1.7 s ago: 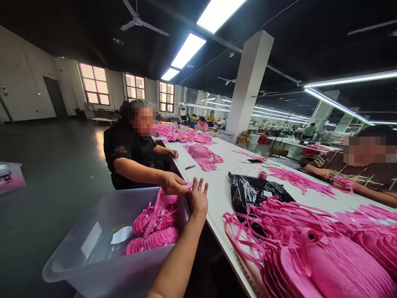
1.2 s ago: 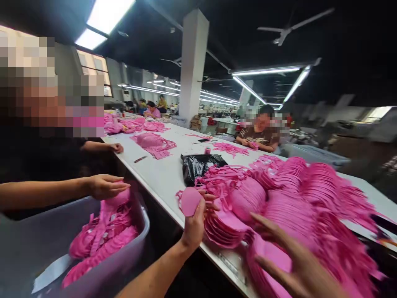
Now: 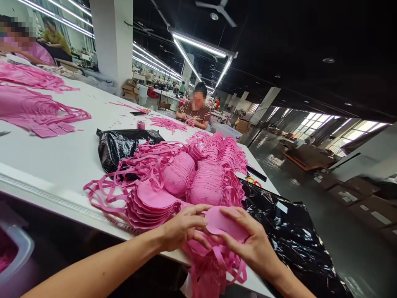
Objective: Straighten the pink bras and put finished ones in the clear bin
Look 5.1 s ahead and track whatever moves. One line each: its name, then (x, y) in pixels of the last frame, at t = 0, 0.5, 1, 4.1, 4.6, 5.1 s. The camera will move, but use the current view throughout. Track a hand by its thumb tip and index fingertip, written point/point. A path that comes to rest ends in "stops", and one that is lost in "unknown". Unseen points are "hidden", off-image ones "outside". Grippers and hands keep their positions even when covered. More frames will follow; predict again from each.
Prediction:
pink oval foam pad: (226, 223) (220, 225) (212, 216) (148, 194) (143, 199) (154, 194)
pink padded bra: (156, 197) (156, 197) (156, 197) (153, 202) (147, 207) (154, 204)
left hand: (214, 224)/(221, 215) (210, 238)/(219, 224) (206, 224)/(210, 217) (126, 194)/(130, 179) (128, 185)/(134, 182) (126, 196)/(137, 185)
right hand: (223, 232)/(219, 210) (218, 239)/(213, 208) (233, 232)/(227, 194) (158, 202)/(147, 199) (142, 214)/(141, 195) (152, 203)/(142, 201)

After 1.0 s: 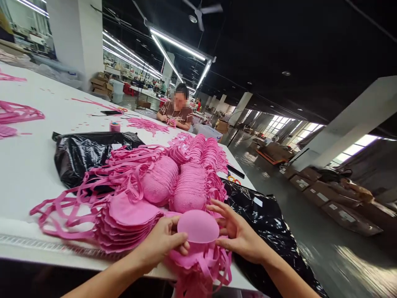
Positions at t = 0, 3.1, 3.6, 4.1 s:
pink oval foam pad: (198, 226) (126, 209) (120, 217) (133, 208)
pink padded bra: (132, 210) (132, 218) (125, 225) (133, 220)
left hand: (192, 237)/(197, 228) (95, 216)/(101, 198) (97, 205)/(106, 199) (95, 219)/(110, 202)
right hand: (219, 243)/(212, 202) (138, 220)/(123, 218) (118, 237)/(116, 213) (131, 221)/(118, 220)

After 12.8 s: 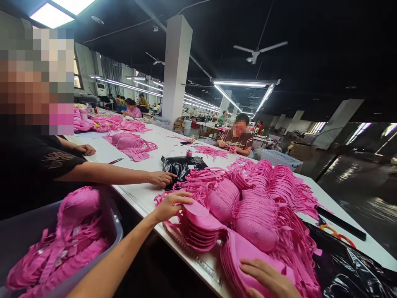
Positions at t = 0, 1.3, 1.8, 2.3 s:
pink oval foam pad: (195, 208) (197, 218) (204, 213) (211, 208)
left hand: (184, 205)/(194, 203) (170, 176)/(174, 176) (174, 185)/(176, 177) (185, 174)/(188, 170)
right hand: (246, 289)/(238, 267) (204, 227)/(200, 212) unknown

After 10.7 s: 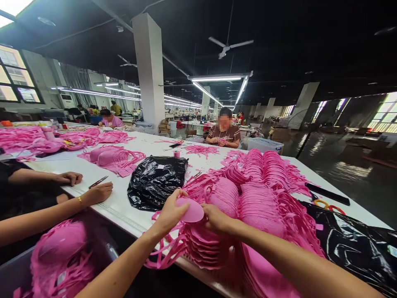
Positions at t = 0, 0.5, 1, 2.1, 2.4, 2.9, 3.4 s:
pink oval foam pad: (190, 210) (206, 220) (200, 211) (194, 206) (195, 206) (197, 205) (195, 209)
pink padded bra: hidden (216, 231) (212, 229) (204, 227) (204, 226) (204, 229) (204, 231)
left hand: (187, 205)/(188, 197) (205, 209)/(207, 205) (203, 216)/(203, 198) (197, 215)/(197, 199) (195, 210)/(197, 201) (194, 207)/(202, 210) (189, 212)/(197, 211)

